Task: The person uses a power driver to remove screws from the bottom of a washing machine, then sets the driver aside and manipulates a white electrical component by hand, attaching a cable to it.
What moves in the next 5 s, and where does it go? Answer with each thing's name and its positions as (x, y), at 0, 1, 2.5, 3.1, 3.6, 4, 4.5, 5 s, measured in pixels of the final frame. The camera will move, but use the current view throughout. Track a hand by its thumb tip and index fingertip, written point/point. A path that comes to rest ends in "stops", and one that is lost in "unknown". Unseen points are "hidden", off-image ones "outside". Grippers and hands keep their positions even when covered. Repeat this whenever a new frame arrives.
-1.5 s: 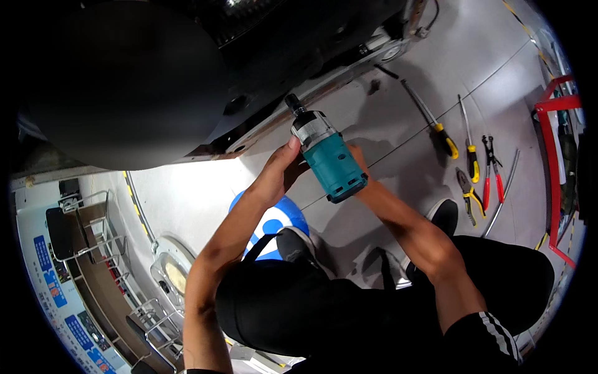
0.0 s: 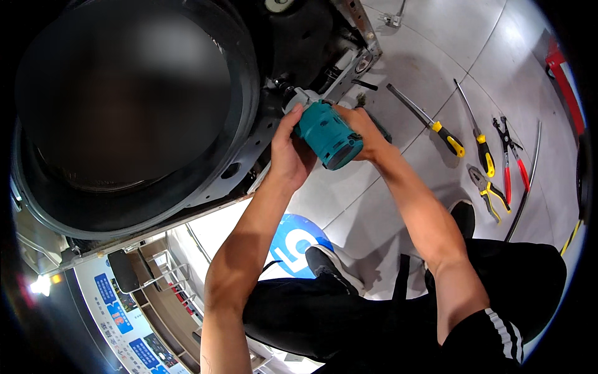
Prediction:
left hand: (295, 104)/(321, 103) (282, 105)/(315, 101) (301, 109)/(319, 106) (308, 115)/(324, 110) (307, 113)/(322, 112) (295, 109)/(318, 105) (294, 109)/(317, 105) (302, 111)/(317, 113)

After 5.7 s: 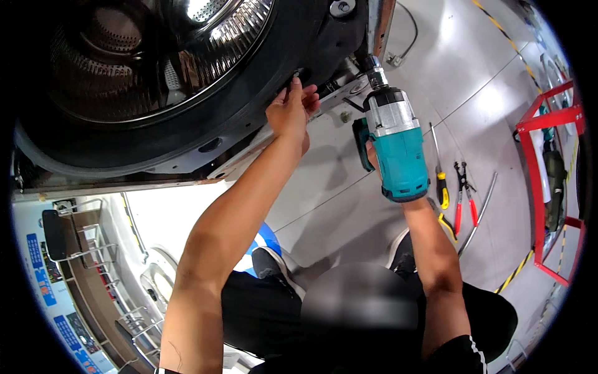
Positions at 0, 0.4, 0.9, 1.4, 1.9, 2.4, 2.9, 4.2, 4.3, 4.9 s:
teal cordless impact driver: (396, 150) (452, 132) (453, 189) (441, 192) (431, 140) (396, 74) (397, 70) (394, 68) stops
left hand: (295, 80)/(303, 84) (293, 71)/(298, 75) (292, 80)/(297, 79) (291, 76)/(297, 79) (313, 76)/(320, 84) (380, 72)/(375, 64) (411, 132)/(375, 59) (408, 123)/(385, 66) (408, 123)/(383, 65) (410, 123)/(382, 61)
right hand: (369, 144)/(370, 139) (426, 149)/(424, 137) (430, 186)/(429, 179) (414, 198)/(415, 183) (398, 156)/(398, 154) (374, 95)/(370, 80) (373, 99)/(369, 86) (371, 89)/(371, 75) stops

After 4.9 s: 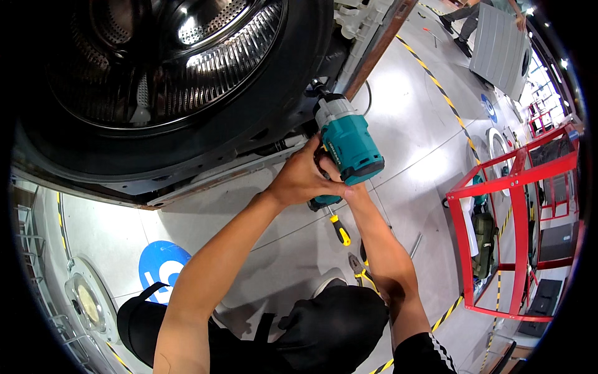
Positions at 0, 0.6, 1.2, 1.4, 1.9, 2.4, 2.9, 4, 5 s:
teal cordless impact driver: (347, 143) (360, 196) (352, 236) (347, 236) (345, 241) (340, 242) (339, 244) (326, 249) (326, 247)
left hand: (346, 194)/(334, 135) (329, 149)/(324, 125) (332, 134)/(321, 102) (332, 140)/(320, 106) (326, 153)/(316, 112) (306, 142)/(319, 104) (299, 136)/(316, 105) (237, 178)/(255, 154) (257, 167)/(269, 143)
right hand: (321, 161)/(324, 146) (331, 204)/(335, 189) (327, 243)/(330, 227) (323, 244)/(326, 230) (319, 249)/(321, 243) (315, 252)/(316, 241) (314, 257)/(315, 244) (311, 263)/(309, 246) (308, 263)/(306, 252)

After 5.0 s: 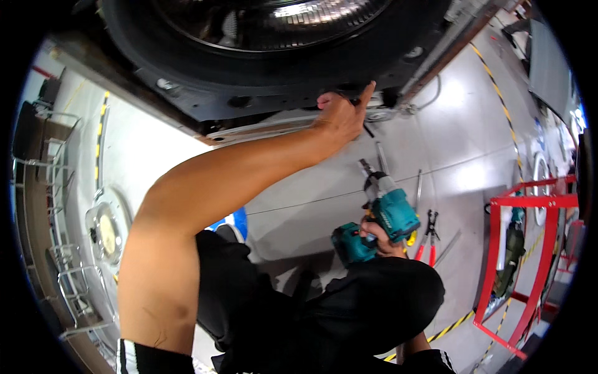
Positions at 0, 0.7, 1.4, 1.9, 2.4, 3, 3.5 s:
teal cordless impact driver: (387, 213) (391, 214) (379, 215) (379, 207) (463, 252) outside hidden
left hand: (343, 116)/(358, 97) (380, 113)/(395, 94) (317, 113)/(339, 95) (308, 155)/(317, 142) (258, 210)/(256, 200) (103, 343)/(107, 338) (166, 338)/(174, 328)
right hand: (366, 225)/(366, 214) (367, 228)/(367, 214) (361, 230)/(361, 218) (365, 220)/(366, 218) (446, 258)/(447, 255) outside unknown

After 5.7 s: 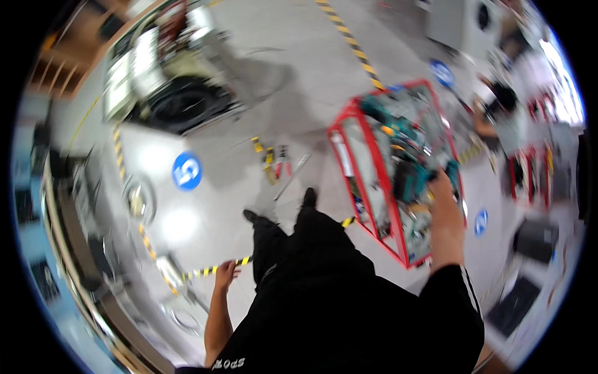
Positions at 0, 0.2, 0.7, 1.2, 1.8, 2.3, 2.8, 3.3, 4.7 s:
teal cordless impact driver: (439, 179) (450, 185) (448, 182) hidden hidden hidden hidden hidden hidden
left hand: (237, 258)/(240, 258) (243, 259)/(245, 260) (252, 268)/(253, 269) (258, 266)/(263, 268) (252, 282)/(257, 281) (258, 283)/(264, 280) (222, 284)/(228, 283) (170, 248)/(176, 249) (151, 211)/(157, 213)
right hand: (438, 179)/(440, 170) (446, 178)/(442, 177) (451, 172)/(445, 177) (462, 153)/(462, 160) (273, 126)/(279, 121) (269, 160)/(276, 154) (242, 172)/(249, 168) (257, 155)/(261, 157) (234, 136)/(234, 140)

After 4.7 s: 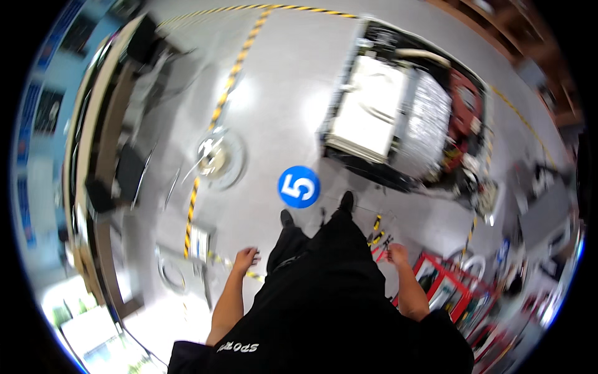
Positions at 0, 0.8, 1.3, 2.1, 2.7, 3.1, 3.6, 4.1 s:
left hand: (255, 248)/(257, 249) (283, 274)/(289, 273) (255, 272)/(261, 271) (255, 269)/(261, 268) (264, 276)/(268, 276) (257, 268)/(264, 267) (276, 271)/(282, 270) (267, 271)/(273, 270)
right hand: (389, 245)/(386, 249) (365, 201)/(369, 199) (352, 213)/(355, 212) (348, 211)/(352, 209) (346, 212)/(349, 212) (358, 217)/(361, 216) (332, 194)/(337, 193) (341, 208)/(346, 206)

